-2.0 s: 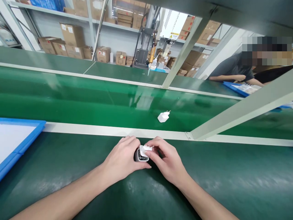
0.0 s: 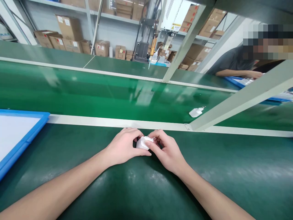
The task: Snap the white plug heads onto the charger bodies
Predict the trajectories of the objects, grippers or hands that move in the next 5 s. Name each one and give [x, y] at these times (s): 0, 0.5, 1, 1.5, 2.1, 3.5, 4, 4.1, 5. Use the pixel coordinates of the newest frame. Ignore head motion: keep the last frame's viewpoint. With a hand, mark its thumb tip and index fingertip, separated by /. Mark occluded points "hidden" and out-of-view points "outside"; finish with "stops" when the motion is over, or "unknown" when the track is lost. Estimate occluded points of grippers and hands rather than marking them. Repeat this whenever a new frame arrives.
white charger body: [141, 144] [143, 145] [145, 143] [144, 144] [143, 147] [144, 146] [143, 147] [142, 148] [145, 150]
white two-pin plug head: [148, 141] [146, 138] [144, 133] [144, 133] [150, 143] [152, 141] [151, 143] [149, 145] [152, 142]
left hand: [151, 153]/[143, 144] [153, 149]/[139, 146] [152, 148]/[144, 141] [152, 149]/[145, 142] [155, 159]/[140, 151] [155, 158]/[147, 150] [153, 158]/[145, 149] [151, 157]/[144, 148] [154, 162]/[146, 151]
right hand: [146, 140]/[149, 141] [157, 133]/[152, 130] [142, 149]/[142, 136] [142, 150]/[143, 139] [148, 141]/[149, 142] [151, 140]/[152, 141] [148, 141]/[145, 142] [147, 144]/[144, 144] [151, 133]/[149, 137]

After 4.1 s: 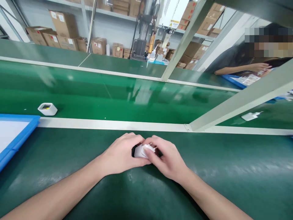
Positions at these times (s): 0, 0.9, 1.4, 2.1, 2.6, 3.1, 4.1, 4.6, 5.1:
white charger body: [141, 152] [144, 155] [143, 151] [143, 153] [143, 153] [140, 152] [142, 152] [145, 154] [144, 157]
white two-pin plug head: [148, 150] [151, 146] [155, 155] [149, 143] [151, 149] [146, 149] [147, 149] [151, 149] [150, 152]
left hand: [151, 161]/[142, 152] [153, 168]/[145, 155] [151, 163]/[148, 151] [151, 166]/[142, 152] [153, 166]/[143, 152] [152, 164]/[143, 152] [153, 165]/[145, 152] [153, 162]/[149, 143] [153, 164]/[150, 139]
right hand: [146, 148]/[143, 148] [150, 136]/[148, 141] [153, 145]/[145, 150] [147, 146]/[147, 141] [147, 148]/[149, 148] [143, 151]/[148, 153] [143, 150]/[152, 154] [147, 152]/[150, 149] [145, 154]/[152, 154]

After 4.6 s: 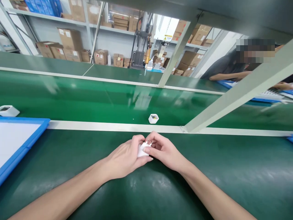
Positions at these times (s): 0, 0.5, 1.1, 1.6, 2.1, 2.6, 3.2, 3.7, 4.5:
white charger body: [142, 151] [142, 153] [138, 146] [141, 147] [143, 146] [142, 148] [141, 151] [145, 153] [138, 147]
white two-pin plug head: [147, 146] [146, 148] [139, 137] [140, 137] [144, 136] [142, 144] [145, 150] [144, 141] [138, 136]
left hand: [149, 158]/[145, 141] [149, 160]/[147, 138] [146, 147]/[142, 135] [147, 147]/[143, 132] [150, 149]/[148, 141] [152, 157]/[147, 146] [151, 161]/[151, 151] [147, 148]/[147, 136] [143, 146]/[140, 136]
right hand: [143, 148]/[147, 147] [142, 150]/[149, 151] [155, 135]/[151, 131] [140, 151]/[139, 141] [145, 148]/[141, 139] [147, 146]/[146, 141] [253, 102]/[258, 103] [213, 114]/[216, 115] [157, 154]/[153, 137]

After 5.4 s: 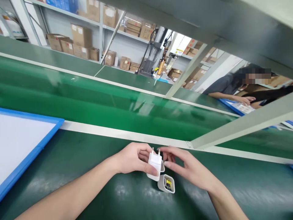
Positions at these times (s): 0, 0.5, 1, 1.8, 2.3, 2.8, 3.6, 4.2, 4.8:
white charger body: [154, 170] [154, 157] [148, 150] [148, 152] [147, 151] [147, 151] [147, 151] [148, 150] [191, 135]
white two-pin plug head: [155, 158] [160, 154] [152, 146] [154, 149] [153, 147] [151, 148] [151, 148] [152, 148] [195, 134]
white charger body: [162, 166] [158, 172] stops
left hand: [158, 179]/[155, 159] [153, 162]/[155, 149] [153, 159]/[153, 151] [154, 159]/[151, 153] [153, 159]/[150, 153] [153, 159]/[150, 152] [153, 159]/[150, 153] [153, 153]/[151, 145] [112, 114]/[110, 106]
right hand: [164, 158]/[161, 152] [152, 156]/[154, 157] [151, 150]/[151, 153] [151, 155]/[154, 153] [155, 150]/[154, 151] [154, 151]/[156, 156] [152, 151]/[154, 156] [163, 144]/[160, 141] [168, 155]/[164, 146]

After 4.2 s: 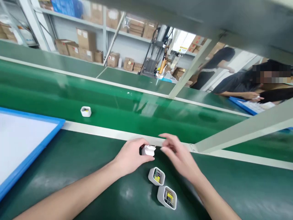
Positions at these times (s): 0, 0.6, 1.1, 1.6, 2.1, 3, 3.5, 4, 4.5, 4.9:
white charger body: [146, 151] [196, 139] stops
white two-pin plug head: [151, 149] [200, 137] stops
white charger body: [167, 197] [167, 197] [163, 206] [158, 193] [153, 183] [155, 193] [156, 171] stops
white charger body: [157, 176] [157, 176] [150, 201] [145, 188] [141, 177] [148, 195] [145, 186] stops
white two-pin plug head: hidden hidden hidden hidden hidden [174, 174] [165, 170] [163, 171] [162, 171] [162, 168]
left hand: [153, 155]/[150, 146] [112, 114]/[111, 107] [136, 177]/[129, 162] [35, 171]/[43, 143] outside [158, 207]/[157, 183] [163, 182]/[157, 175] [161, 180]/[157, 175] [157, 176]/[156, 176] [160, 178]/[156, 174]
right hand: [163, 146]/[160, 142] [168, 157]/[165, 147] [145, 203]/[137, 181] unknown

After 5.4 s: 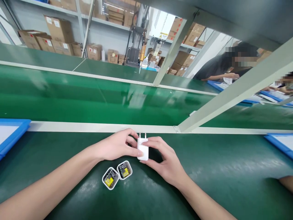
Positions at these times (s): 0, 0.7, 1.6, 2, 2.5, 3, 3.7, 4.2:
white two-pin plug head: [143, 141] [143, 144] [145, 143] [147, 152] [146, 152] [156, 145] [149, 154] [148, 153]
left hand: [144, 156]/[139, 141] [144, 159]/[142, 149] [146, 158]/[144, 150] [146, 164]/[144, 152] [144, 163]/[142, 154] [145, 163]/[142, 154] [148, 165]/[143, 156] [147, 166]/[142, 157]
right hand: [141, 159]/[141, 146] [143, 167]/[144, 143] [143, 161]/[144, 143] [145, 154]/[149, 156] [144, 153]/[146, 154] [154, 146]/[153, 141] [148, 155]/[148, 157] [149, 154]/[149, 158]

